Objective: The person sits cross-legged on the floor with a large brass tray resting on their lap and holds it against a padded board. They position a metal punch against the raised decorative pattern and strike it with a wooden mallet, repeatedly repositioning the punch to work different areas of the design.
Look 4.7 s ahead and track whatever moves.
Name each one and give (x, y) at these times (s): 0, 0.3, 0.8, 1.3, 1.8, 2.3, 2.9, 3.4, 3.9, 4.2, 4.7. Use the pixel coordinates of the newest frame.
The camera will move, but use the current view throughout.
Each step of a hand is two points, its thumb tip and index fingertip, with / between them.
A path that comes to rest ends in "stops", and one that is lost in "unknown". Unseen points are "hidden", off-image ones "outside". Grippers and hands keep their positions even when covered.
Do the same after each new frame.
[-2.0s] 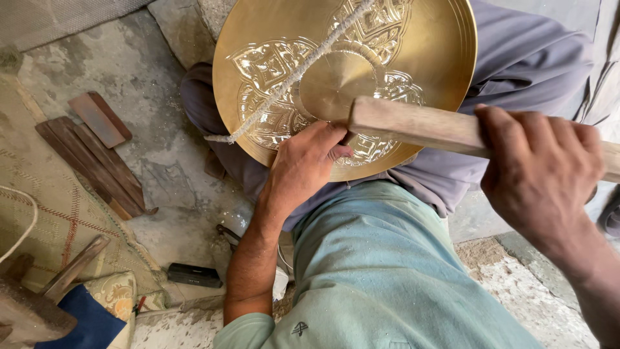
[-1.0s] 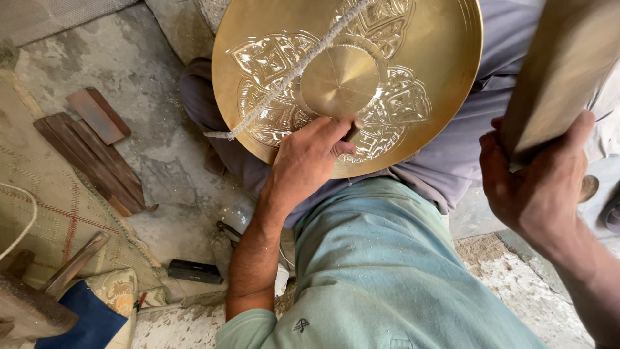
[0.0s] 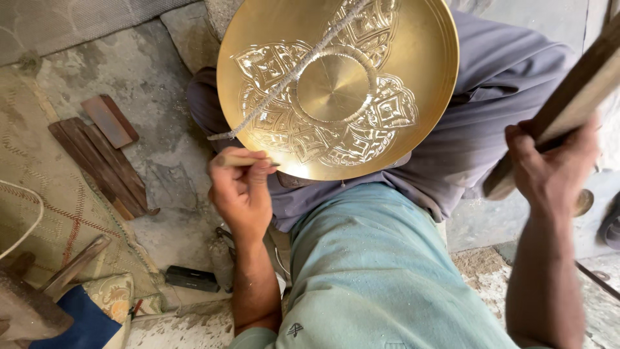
wooden mallet stick: (562, 109) (519, 100) (504, 166) (554, 166) outside (408, 173) (439, 173) (415, 166) (497, 182) (414, 162) (451, 180)
metal punch: (247, 161) (240, 174) (268, 189) (331, 168) (326, 169) (302, 157) (267, 139) (271, 81) (277, 77) (282, 74) (283, 76)
engraved brass tray: (335, 81) (335, 81) (335, 81) (335, 81) (335, 81) (335, 81) (330, 75) (352, 51) (356, 35) (359, 25) (364, 29)
left hand: (267, 159)/(253, 154) (257, 170)/(241, 164) (285, 191)/(275, 182) (337, 158)/(327, 154) (340, 148)/(315, 149) (344, 146)/(260, 129) (289, 128)/(251, 108) (266, 55)/(250, 38) (265, 46)/(252, 40) (271, 45)/(264, 39) (274, 51)/(256, 40)
right hand: (516, 131)/(545, 109) (483, 115)/(508, 106) (485, 149)/(511, 147) (423, 140)/(447, 128) (556, 181)/outside (418, 204)/(433, 165) (429, 211)/(455, 178) (427, 206)/(449, 186) (481, 231)/(509, 206) (427, 202)/(447, 183) (442, 220)/(462, 204)

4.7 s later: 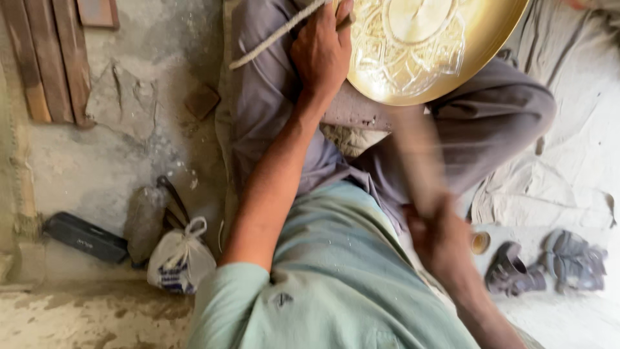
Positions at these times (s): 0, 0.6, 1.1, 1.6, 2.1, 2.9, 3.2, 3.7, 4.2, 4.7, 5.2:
wooden mallet stick: (424, 176) (522, 175) (503, 149) (495, 140) (473, 99) (489, 97) (455, 156) (427, 184) (437, 158) (435, 156) (459, 157)
metal punch: (345, 22) (331, 40) (278, 58) (317, 97) (363, 85) (390, 96) (411, 116) (390, 79) (376, 74) (372, 58) (407, 103)
engraved brass tray: (422, 14) (406, 36) (378, 40) (383, 32) stops
left hand: outside (338, 24)/(326, 15) (306, 51)/(275, 67) (331, 96)/(321, 81) (378, 90)/(367, 79) (384, 102)/(394, 89) (397, 108)/(409, 107) (391, 99)/(395, 75) (382, 93)/(379, 72) (380, 77)/(379, 58) (397, 111)/(416, 94)
right hand: (410, 211)/(428, 199) (484, 198)/(504, 187) (458, 169)/(474, 166) (458, 160)/(479, 151) (478, 123)/(494, 99) (499, 114)/(502, 92) (454, 165)/(471, 146) (428, 216)/(412, 187) (429, 183)/(445, 155) (425, 183)/(441, 156) (441, 180)/(472, 154)

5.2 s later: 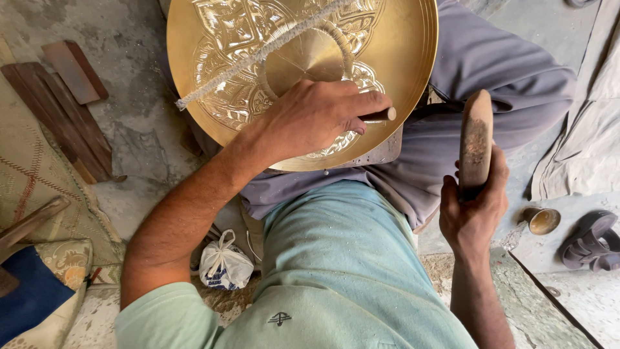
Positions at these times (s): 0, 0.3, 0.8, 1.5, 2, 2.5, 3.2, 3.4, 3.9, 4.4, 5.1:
wooden mallet stick: (475, 150) (526, 155) (462, 104) (447, 87) (428, 121) (466, 94) (375, 110) (352, 118) (347, 110) (414, 55) (498, 94)
metal punch: (376, 116) (380, 119) (357, 103) (329, 108) (283, 123) (319, 111) hidden hidden hidden (307, 112) (321, 86)
left hand: (366, 127)/(385, 104) (364, 121)/(387, 109) (357, 114)/(359, 91) (343, 113)/(330, 95) (306, 118)/(297, 111) (325, 124)/(320, 97) (302, 130)/(290, 126) (303, 134)/(291, 132) (305, 140)/(296, 135) (314, 121)/(307, 105) (338, 108)/(325, 82)
right hand: (452, 179)/(491, 148) (462, 177)/(509, 148) (487, 114)/(504, 77) (507, 110)/(454, 67) (473, 129)/(429, 83) (514, 105)/(484, 72) (401, 94)/(363, 61) (355, 107)/(324, 73) (377, 99)/(329, 64) (473, 84)/(436, 45) (490, 125)/(522, 104)

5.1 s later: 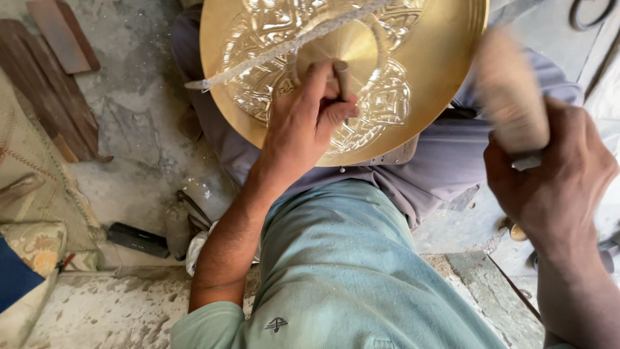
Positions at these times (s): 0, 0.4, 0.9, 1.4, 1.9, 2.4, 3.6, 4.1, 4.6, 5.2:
wooden mallet stick: (513, 107) (577, 97) (560, 75) (511, 93) (518, 91) (534, 91) (538, 116) (557, 109) (540, 115) (516, 123)
metal punch: (343, 81) (404, 95) (395, 95) (394, 101) (397, 100) (399, 104) (399, 111) (400, 114) (397, 115) (394, 119)
left hand: (358, 105)/(348, 77) (404, 116)/(412, 80) (399, 118)/(395, 87) (396, 119)/(393, 89) (399, 122)/(401, 87) (398, 127)/(401, 93) (397, 136)/(401, 104) (396, 139)/(402, 106) (394, 139)/(397, 107) (392, 143)/(397, 112)
right hand: (501, 136)/(536, 119) (537, 155)/(591, 108) (558, 113)/(611, 55) (557, 104)/(564, 51) (545, 102)/(563, 58) (551, 127)/(577, 74) (532, 154)/(563, 107) (525, 147)/(557, 111) (525, 155)/(574, 114) (518, 157)/(556, 118)

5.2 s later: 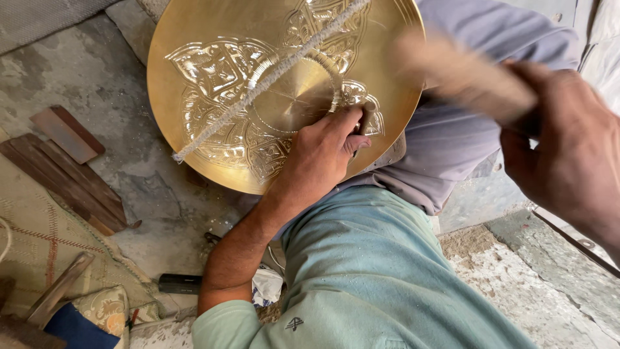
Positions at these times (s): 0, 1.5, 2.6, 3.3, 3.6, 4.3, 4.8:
wooden mallet stick: (489, 87) (514, 104) (476, 136) (566, 96) (535, 109) (545, 98) (544, 109)
metal punch: (364, 120) (369, 127) (371, 132) (368, 134) (364, 131) (370, 132) (371, 135)
left hand: (370, 143)/(365, 113) (368, 148)/(366, 122) (367, 149)/(370, 127) (364, 150)/(365, 130) (359, 147)/(360, 126) (361, 148)/(367, 128) (362, 155)/(370, 130)
right hand: (502, 121)/(528, 72) (499, 150)/(546, 116) (486, 170)/(510, 138) (515, 156)/(561, 124) (504, 150)/(538, 118) (488, 158)/(529, 142) (487, 171)/(532, 146)

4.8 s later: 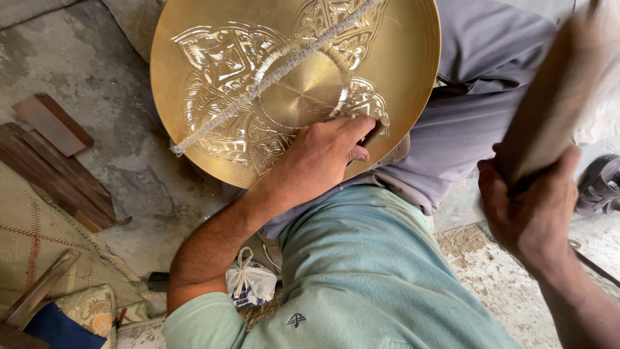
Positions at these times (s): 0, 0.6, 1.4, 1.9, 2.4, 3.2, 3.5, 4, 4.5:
wooden mallet stick: (544, 111) (473, 140) (452, 157) (538, 158) (528, 124) (517, 149) (448, 156) (464, 157) (495, 137)
metal punch: (374, 133) (373, 135) (370, 141) (369, 145) (366, 140) (373, 148) (369, 147) (369, 152) (297, 146)
left hand: (364, 152)/(374, 127) (363, 154)/(371, 131) (362, 158)/(372, 136) (359, 160)/(372, 135) (363, 160)/(370, 132) (357, 163)/(376, 136) (356, 167)/(367, 146) (355, 170)/(370, 147) (316, 154)/(306, 134)
right hand: (486, 172)/(530, 148) (483, 182)/(522, 153) (474, 187)/(516, 159) (487, 174)/(532, 156) (469, 175)/(496, 158) (465, 183)/(492, 164) (460, 192)/(486, 168) (455, 190)/(486, 169) (471, 174)/(498, 156)

